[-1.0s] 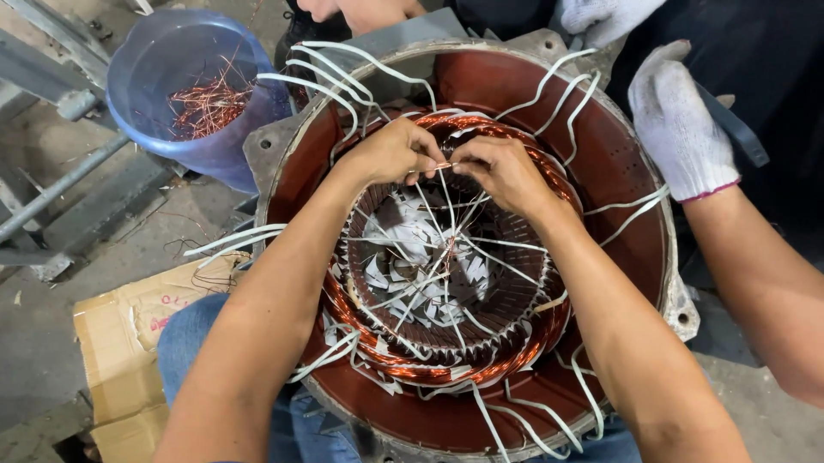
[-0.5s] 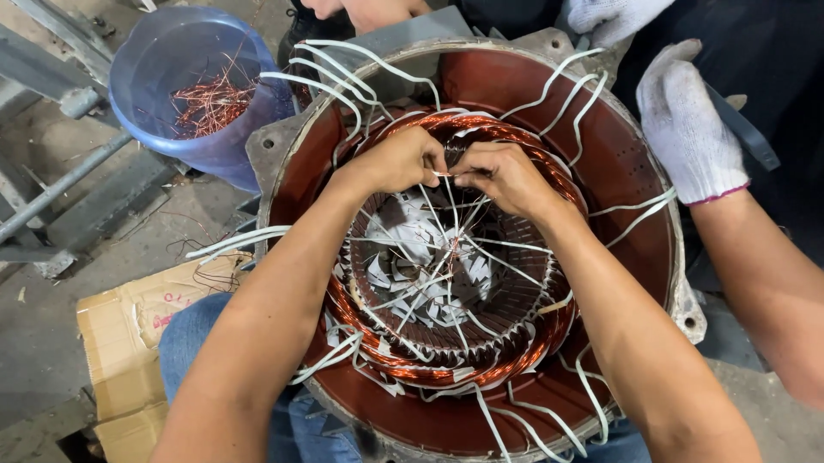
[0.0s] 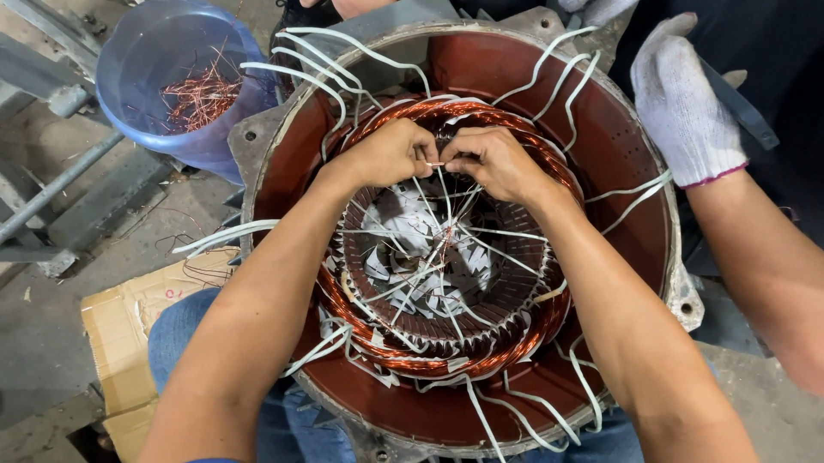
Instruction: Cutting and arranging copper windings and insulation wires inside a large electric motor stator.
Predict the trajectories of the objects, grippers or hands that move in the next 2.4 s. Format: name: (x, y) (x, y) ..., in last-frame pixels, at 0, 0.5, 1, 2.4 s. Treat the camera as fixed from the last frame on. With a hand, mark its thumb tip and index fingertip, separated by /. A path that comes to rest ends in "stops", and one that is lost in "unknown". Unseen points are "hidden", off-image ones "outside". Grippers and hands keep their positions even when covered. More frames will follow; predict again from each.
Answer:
white-sleeved copper lead wire: (435, 165) (443, 160) (441, 140) (429, 157)
left hand: (432, 174)/(435, 169) (445, 170)/(441, 170) (427, 142)/(425, 154) (426, 165)/(431, 164)
right hand: (445, 168)/(444, 169) (447, 165)/(443, 160) (511, 124)/(495, 110) (447, 148)/(442, 157)

